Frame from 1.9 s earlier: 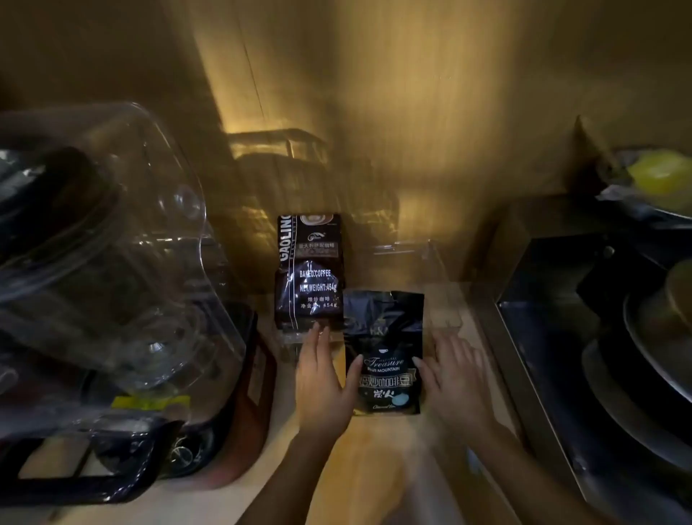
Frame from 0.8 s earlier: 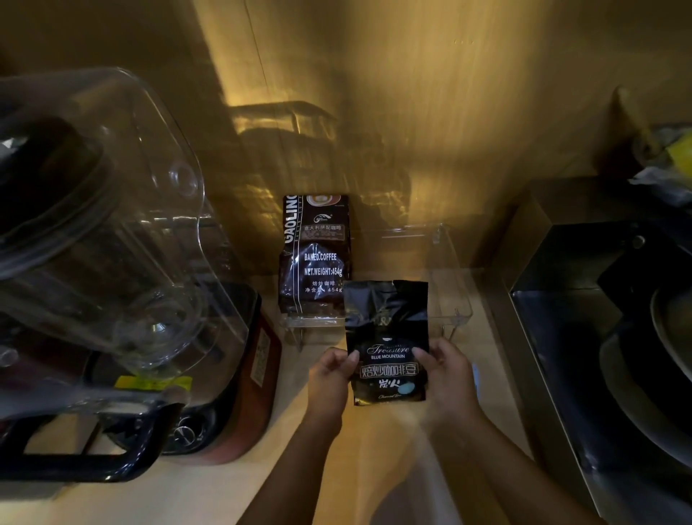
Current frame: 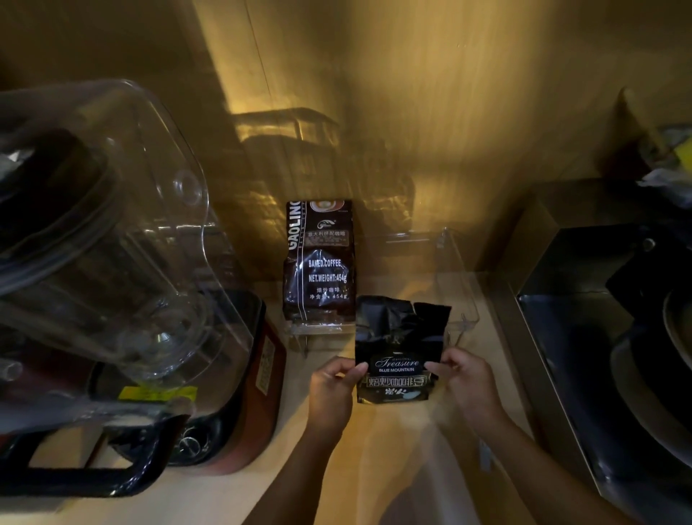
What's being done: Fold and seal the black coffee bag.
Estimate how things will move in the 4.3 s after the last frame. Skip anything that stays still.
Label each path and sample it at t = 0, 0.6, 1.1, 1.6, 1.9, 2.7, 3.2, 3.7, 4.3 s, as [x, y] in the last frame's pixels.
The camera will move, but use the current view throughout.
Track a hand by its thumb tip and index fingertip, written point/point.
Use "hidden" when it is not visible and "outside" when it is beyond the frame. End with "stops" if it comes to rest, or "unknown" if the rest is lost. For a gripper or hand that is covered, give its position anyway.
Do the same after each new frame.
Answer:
black coffee bag: [399, 353] [396, 357] [400, 358] [402, 373] [405, 375] [405, 374] [401, 379] [401, 383] [403, 409]
left hand: [365, 365]/[367, 375] [356, 360]/[359, 356] [357, 363]/[365, 362] [400, 386]/[389, 361] [407, 387]/[392, 362] [386, 367]/[388, 358] [373, 365]/[371, 372] [369, 368]/[366, 355] [363, 370]/[367, 370]
right hand: [425, 362]/[441, 372] [428, 357]/[418, 345] [436, 350]/[427, 347] [438, 391]/[409, 358] [415, 407]/[412, 368] [415, 366]/[414, 349] [420, 359]/[420, 359] [438, 369]/[442, 348] [436, 373]/[434, 376]

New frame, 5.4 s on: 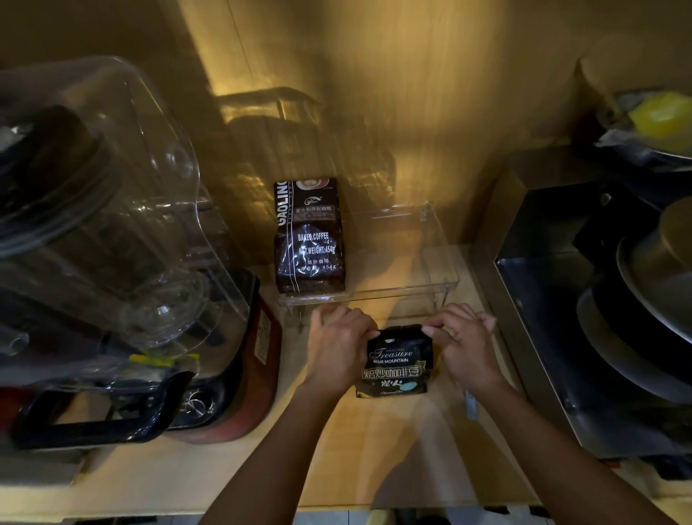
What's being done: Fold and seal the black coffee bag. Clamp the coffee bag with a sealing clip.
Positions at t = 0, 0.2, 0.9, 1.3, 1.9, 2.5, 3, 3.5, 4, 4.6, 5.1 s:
black coffee bag: [396, 360] [392, 361] [370, 365] [383, 359] [389, 364] [386, 362] [385, 359] [386, 365] [392, 365] [403, 364] [406, 365]
light blue sealing clip: [470, 398] [470, 398] [470, 398] [470, 398] [470, 398] [470, 398] [470, 398] [470, 398] [470, 398] [468, 376] [470, 359]
left hand: [373, 327]/[372, 332] [367, 323]/[359, 330] [345, 326]/[350, 328] [347, 326]/[352, 330] [381, 351]/[378, 336] [362, 338]/[358, 341] [353, 331]/[350, 336] [351, 342]/[346, 346] [384, 323]/[384, 326] [393, 331]/[395, 335] [381, 344]/[405, 344]
right hand: [425, 324]/[421, 331] [425, 322]/[425, 330] [368, 331]/[364, 335] [402, 324]/[400, 325] [390, 348]/[393, 335] [410, 337]/[413, 325] [412, 319]/[420, 315] [411, 328]/[422, 320] [411, 330]/[415, 324] [463, 364]/[473, 374] [484, 383]/[489, 383]

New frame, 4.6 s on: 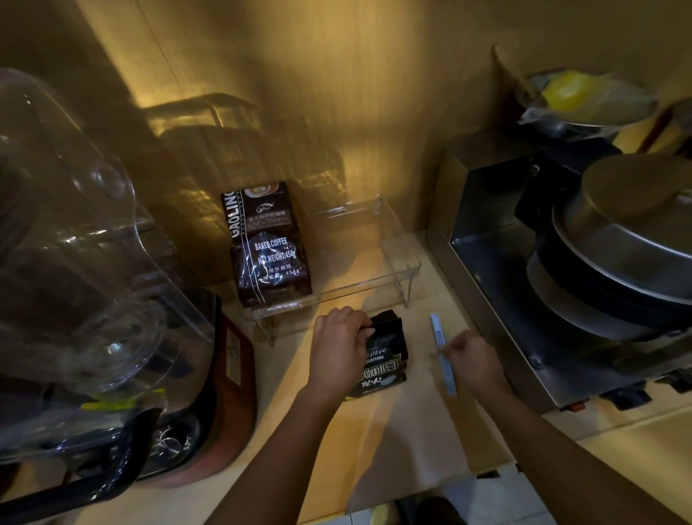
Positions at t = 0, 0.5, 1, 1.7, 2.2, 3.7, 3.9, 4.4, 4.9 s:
light blue sealing clip: [443, 354] [443, 338] [422, 324] [420, 329] [412, 314] [436, 295] [431, 305] [403, 308] [384, 317]
left hand: [367, 324]/[369, 328] [357, 340]/[380, 335] [359, 327]/[378, 318] [386, 328]/[384, 324] [374, 307]/[378, 319] [362, 315]/[364, 304] [362, 311]/[372, 313] [366, 313]/[369, 313] [374, 318]/[374, 314]
right hand: [437, 344]/[448, 351] [459, 359]/[463, 358] [437, 338]/[439, 335] [440, 329]/[430, 329] [417, 325]/[411, 309] [444, 315]/[450, 308] [442, 321]/[443, 313] [414, 321]/[412, 303] [391, 327]/[384, 308]

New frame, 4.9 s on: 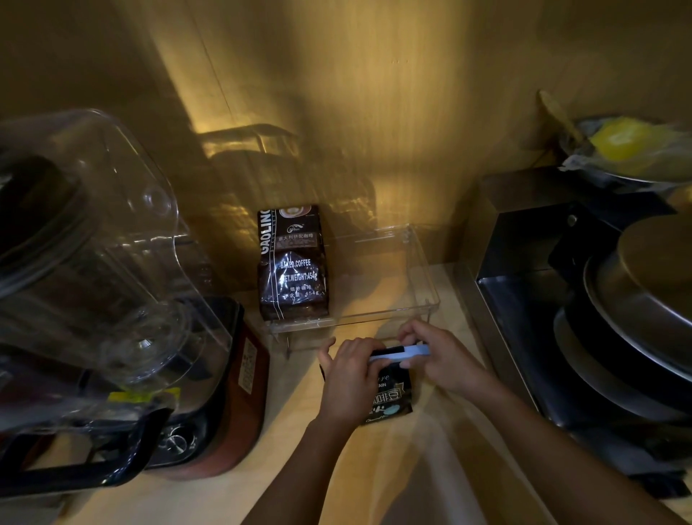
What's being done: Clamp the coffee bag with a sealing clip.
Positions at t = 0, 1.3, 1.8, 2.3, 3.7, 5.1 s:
black coffee bag: [388, 384] [395, 388] [395, 388] [378, 389] [380, 386] [372, 385]
light blue sealing clip: [389, 354] [367, 363] [364, 367] [372, 362] [374, 363] [361, 360]
left hand: [383, 350]/[384, 346] [372, 349]/[381, 350] [377, 354]/[384, 355] [360, 363]/[357, 348] [367, 357]/[363, 351] [340, 365]/[340, 365]
right hand: [400, 362]/[394, 343] [401, 359]/[402, 348] [394, 366]/[393, 354] [399, 360]/[400, 350] [383, 359]/[383, 347] [372, 358]/[373, 352]

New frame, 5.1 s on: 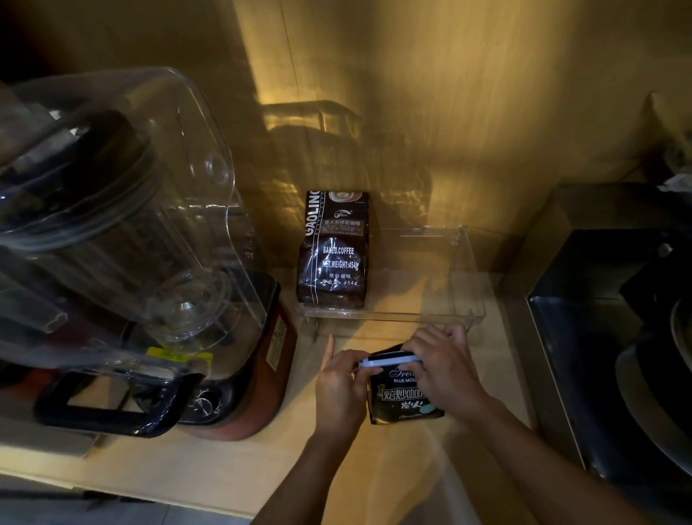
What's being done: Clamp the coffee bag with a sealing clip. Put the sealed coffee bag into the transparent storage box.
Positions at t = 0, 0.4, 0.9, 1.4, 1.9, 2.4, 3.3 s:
black coffee bag: [399, 388] [408, 386] [406, 378] [409, 376] [424, 287] [422, 257] [418, 212]
light blue sealing clip: [391, 360] [397, 358] [399, 348] [401, 345] [414, 246] [416, 218] [411, 176]
left hand: [369, 361]/[369, 361] [380, 366]/[373, 358] [378, 373]/[362, 366] [375, 391]/[377, 397] [374, 302]/[377, 311] [385, 263]/[389, 262] [405, 223]/[386, 227]
right hand: [403, 360]/[405, 354] [407, 360]/[408, 344] [432, 365]/[446, 352] [438, 380]/[448, 386] [462, 288]/[480, 295] [451, 258]/[460, 262] [425, 254]/[448, 233]

